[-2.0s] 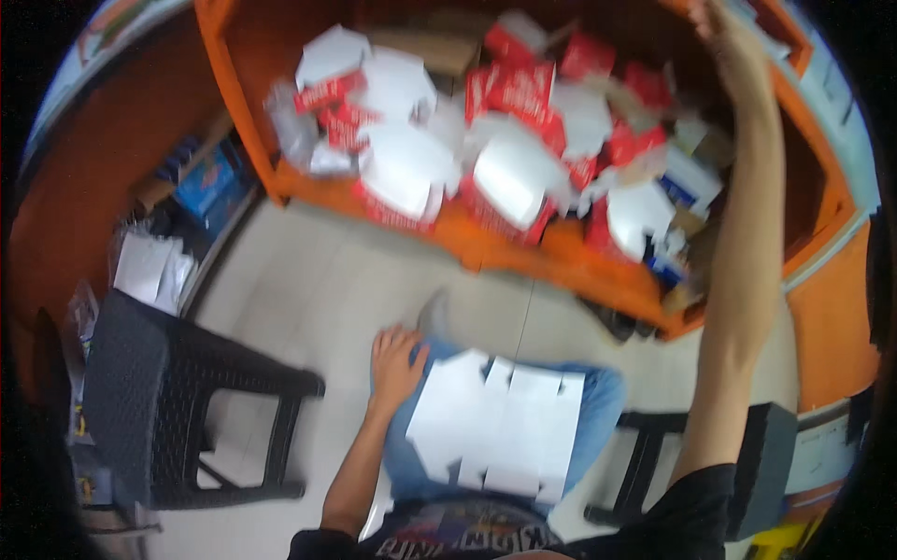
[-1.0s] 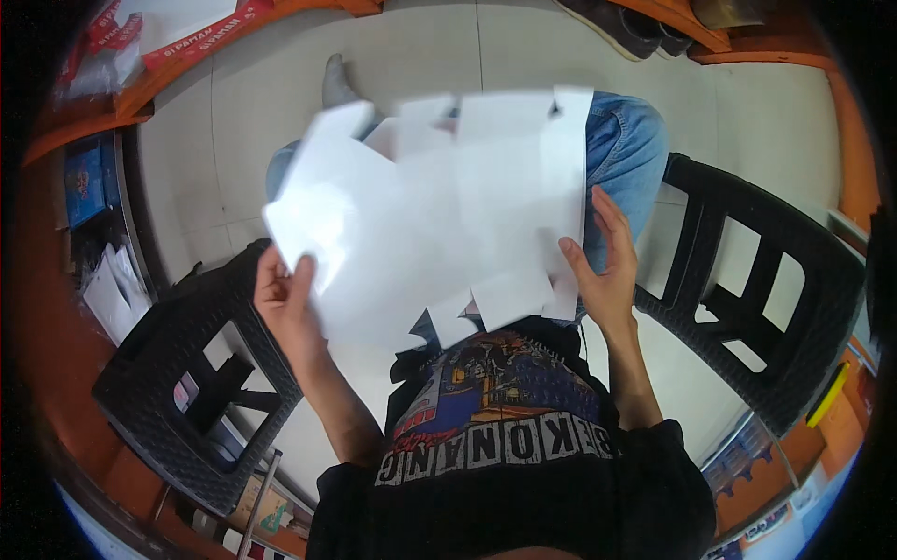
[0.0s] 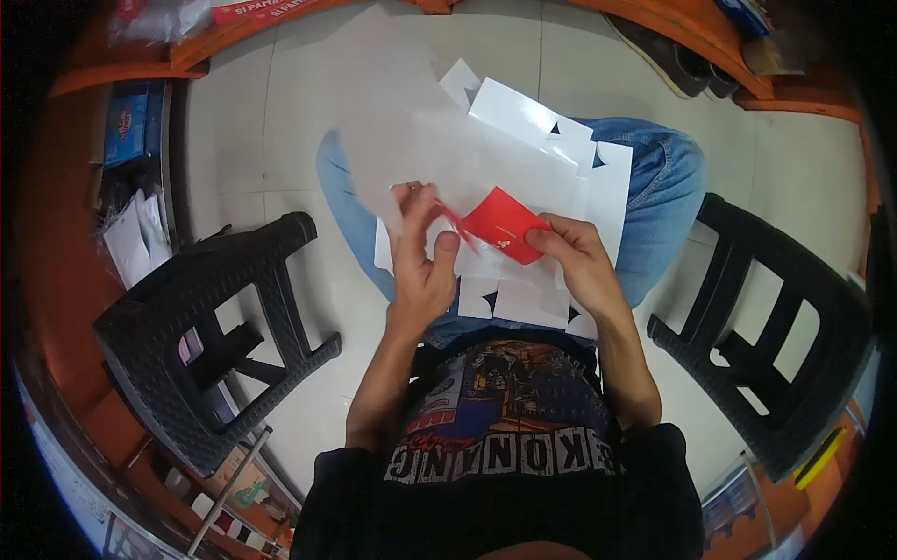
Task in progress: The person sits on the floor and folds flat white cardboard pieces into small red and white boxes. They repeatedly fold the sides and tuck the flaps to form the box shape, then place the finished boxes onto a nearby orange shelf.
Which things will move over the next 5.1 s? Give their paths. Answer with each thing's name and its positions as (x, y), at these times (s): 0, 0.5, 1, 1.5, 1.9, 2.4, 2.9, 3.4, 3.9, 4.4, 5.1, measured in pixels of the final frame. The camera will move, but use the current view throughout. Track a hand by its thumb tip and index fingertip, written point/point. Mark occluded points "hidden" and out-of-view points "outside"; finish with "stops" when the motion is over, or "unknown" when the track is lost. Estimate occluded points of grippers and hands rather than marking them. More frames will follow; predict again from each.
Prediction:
red and white cardboard box: (469, 161) (504, 189) (511, 194) (509, 199) (515, 203) (482, 185) (513, 192) (515, 189) (535, 222) (539, 153) (552, 156)
left hand: (455, 226)/(439, 185) (481, 226)/(477, 204) (483, 231)/(483, 210) (471, 217)/(477, 208) (481, 226)/(493, 214) (437, 208)/(440, 203) (485, 230)/(487, 220) (486, 230)/(491, 218) (540, 288)/(468, 184) (463, 235)/(447, 190) (495, 220)/(496, 209)
right hand: (533, 229)/(522, 236) (515, 237)/(520, 247) (519, 246)/(524, 239) (520, 237)/(520, 249) (518, 240)/(520, 252) (592, 284)/(582, 240) (553, 236)/(560, 213) (529, 263)/(520, 230) (525, 289)/(508, 221) (522, 253)/(498, 230) (543, 227)/(526, 208)

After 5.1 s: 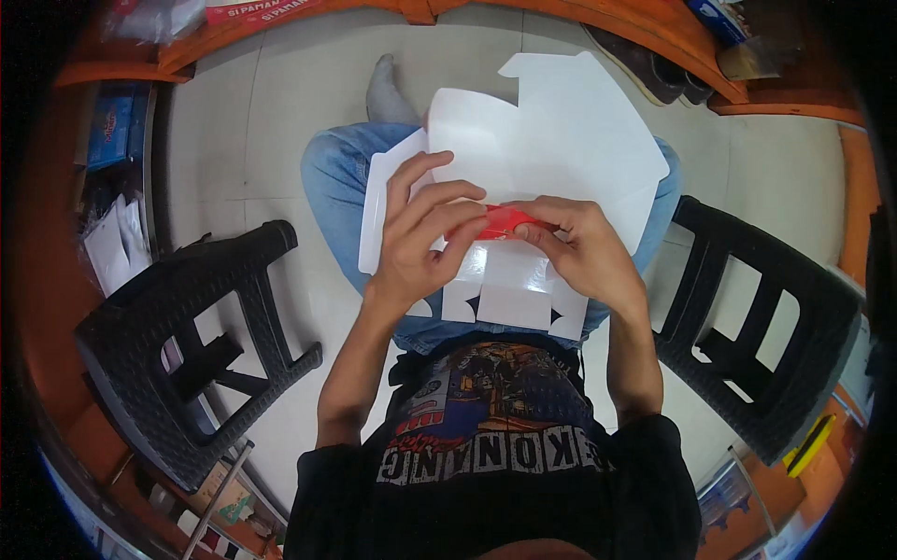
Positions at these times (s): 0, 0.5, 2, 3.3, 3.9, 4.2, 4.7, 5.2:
red and white cardboard box: (533, 161) (513, 160) (483, 138) hidden hidden hidden hidden hidden
red and white cardboard box: (498, 280) (498, 280) (498, 280) (498, 280) (498, 280) (433, 265) (455, 247) (463, 244)
left hand: (478, 223)/(479, 212) (454, 217)/(447, 203) (461, 215)/(471, 199) (437, 264)/(404, 219) (400, 268)/(380, 250) (392, 258)/(376, 245) (382, 260)/(372, 242) (315, 234)/(354, 204)
right hand: (525, 229)/(508, 211) (624, 264)/(648, 222) (502, 189)/(488, 179) unknown

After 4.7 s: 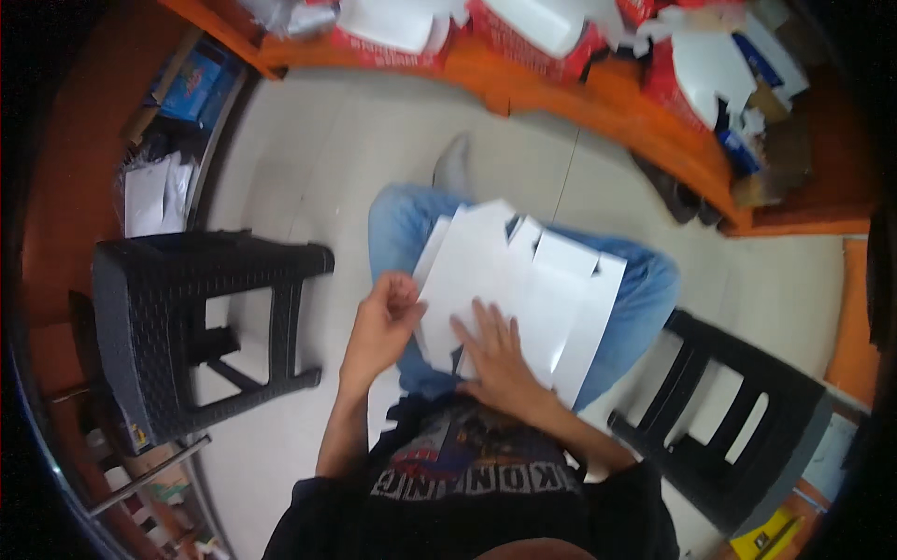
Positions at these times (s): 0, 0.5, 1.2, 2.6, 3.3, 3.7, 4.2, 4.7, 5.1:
red and white cardboard box: (519, 297) (517, 292) (556, 289) (556, 283) (589, 285) (579, 289) (548, 264) (552, 267) (559, 259)
left hand: (419, 308)/(415, 291) (373, 268)/(411, 254) (511, 313)/(526, 295) (525, 299)/(527, 286) (554, 356)/(565, 316) (520, 323)/(502, 275) (499, 322)/(476, 256) (496, 302)/(491, 293) (500, 308)/(500, 297)
right hand: (464, 381)/(456, 320) (540, 371)/(536, 346) (538, 333)/(535, 322) (588, 325)/(602, 313) (555, 361)/(566, 336) (525, 361)/(554, 277) (546, 327)/(540, 313) (534, 328)/(527, 313) (548, 315)/(551, 279)

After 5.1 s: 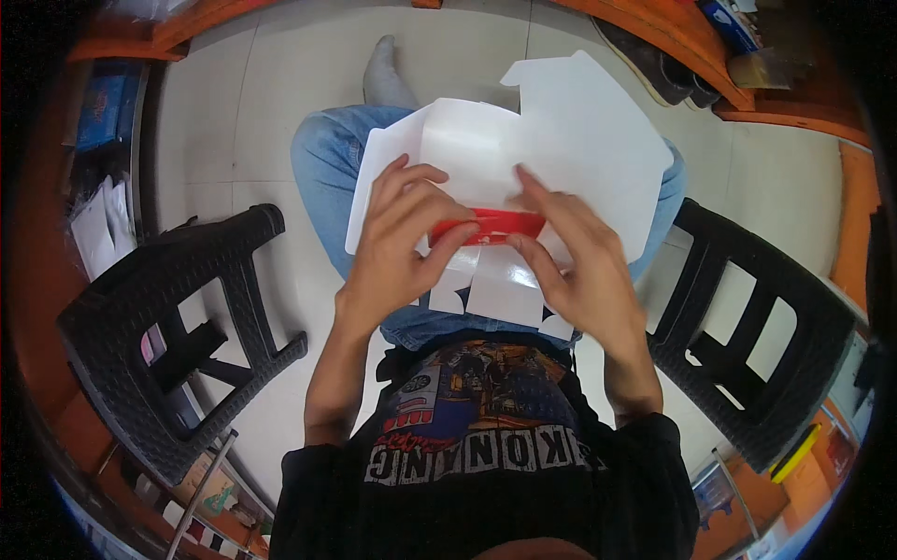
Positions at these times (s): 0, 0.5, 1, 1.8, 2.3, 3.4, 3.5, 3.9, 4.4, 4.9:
red and white cardboard box: (526, 161) (513, 158) (470, 159) (599, 82) hidden hidden hidden outside outside outside
red and white cardboard box: (488, 280) (488, 280) (488, 280) (488, 280) (488, 280) (488, 280) (456, 221) (461, 223) (462, 224) (468, 178)
left hand: (465, 232)/(462, 220) (446, 217)/(438, 207) (460, 230)/(456, 219) (455, 185)/(416, 122) (396, 246)/(360, 193) (378, 229)/(356, 229) (384, 230)/(365, 230) (406, 249)/(392, 223) (418, 241)/(401, 201) (371, 179)/(372, 147)
right hand: (526, 234)/(523, 187) (540, 212)/(542, 177) (483, 204)/(468, 186) (583, 181)/(644, 127) unknown

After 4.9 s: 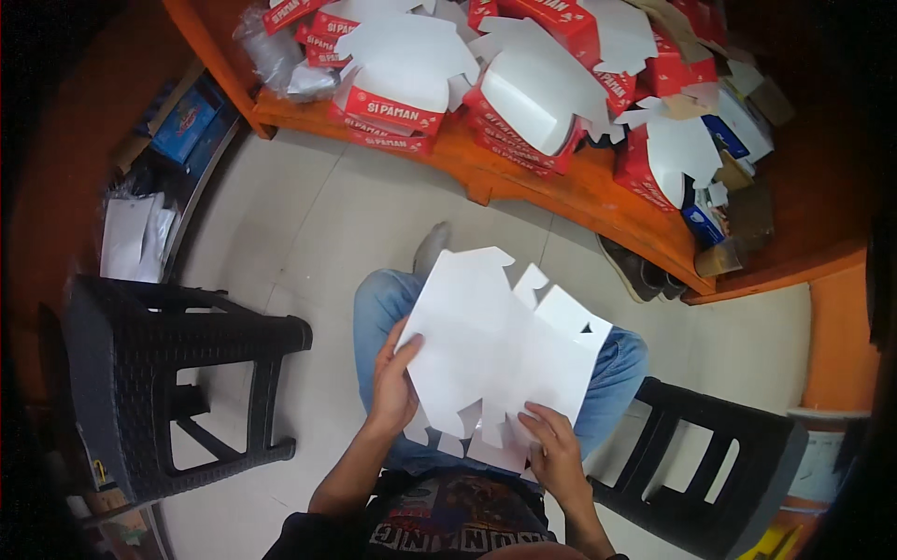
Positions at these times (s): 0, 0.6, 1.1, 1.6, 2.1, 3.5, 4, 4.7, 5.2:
red and white cardboard box: (498, 357) (537, 363) (490, 349) (473, 333) (512, 341) (553, 361) (540, 310) (650, 328) (678, 316)
left hand: (422, 340)/(422, 314) (509, 416)/(526, 402) (476, 385)/(478, 365) (452, 391)/(446, 368) (497, 378)/(504, 360) (524, 397)/(536, 375) (520, 342)/(516, 339) (630, 405)/(624, 390) (628, 425)/(687, 401)
right hand: (527, 441)/(525, 413) (530, 411)/(522, 402) (527, 408)/(524, 390) (532, 406)/(530, 399) (535, 392)/(534, 387) (539, 414)/(537, 408) (609, 403)/(625, 386) (645, 430)/(658, 418) (646, 416)/(652, 402)

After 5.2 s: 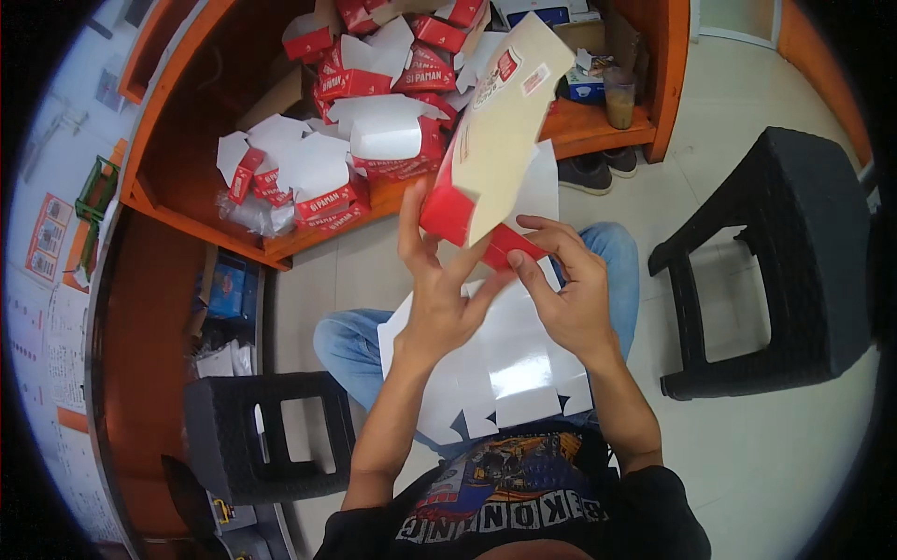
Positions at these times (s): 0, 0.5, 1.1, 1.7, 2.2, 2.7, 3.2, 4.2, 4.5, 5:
red and white cardboard box: (498, 168) (504, 193) (526, 258) (509, 266) (515, 264) (489, 261) (492, 263) (552, 187) (502, 71) (502, 82)
left hand: (519, 277)/(481, 210) (494, 257)/(464, 225) (451, 307)/(442, 262) (483, 304)/(477, 294) (490, 316)/(491, 310) (468, 309)/(467, 305) (477, 317)/(474, 314) (490, 356)/(473, 306) (510, 413)/(523, 380) (512, 410)/(517, 387)
right hand: (518, 255)/(517, 242) (472, 230)/(467, 207) (509, 309)/(498, 303) (521, 317)/(517, 310) (516, 323)/(509, 312) (541, 316)/(542, 294) (512, 303)/(510, 286) (541, 246)/(579, 204) (499, 100)/(528, 61) (496, 101)/(534, 73)

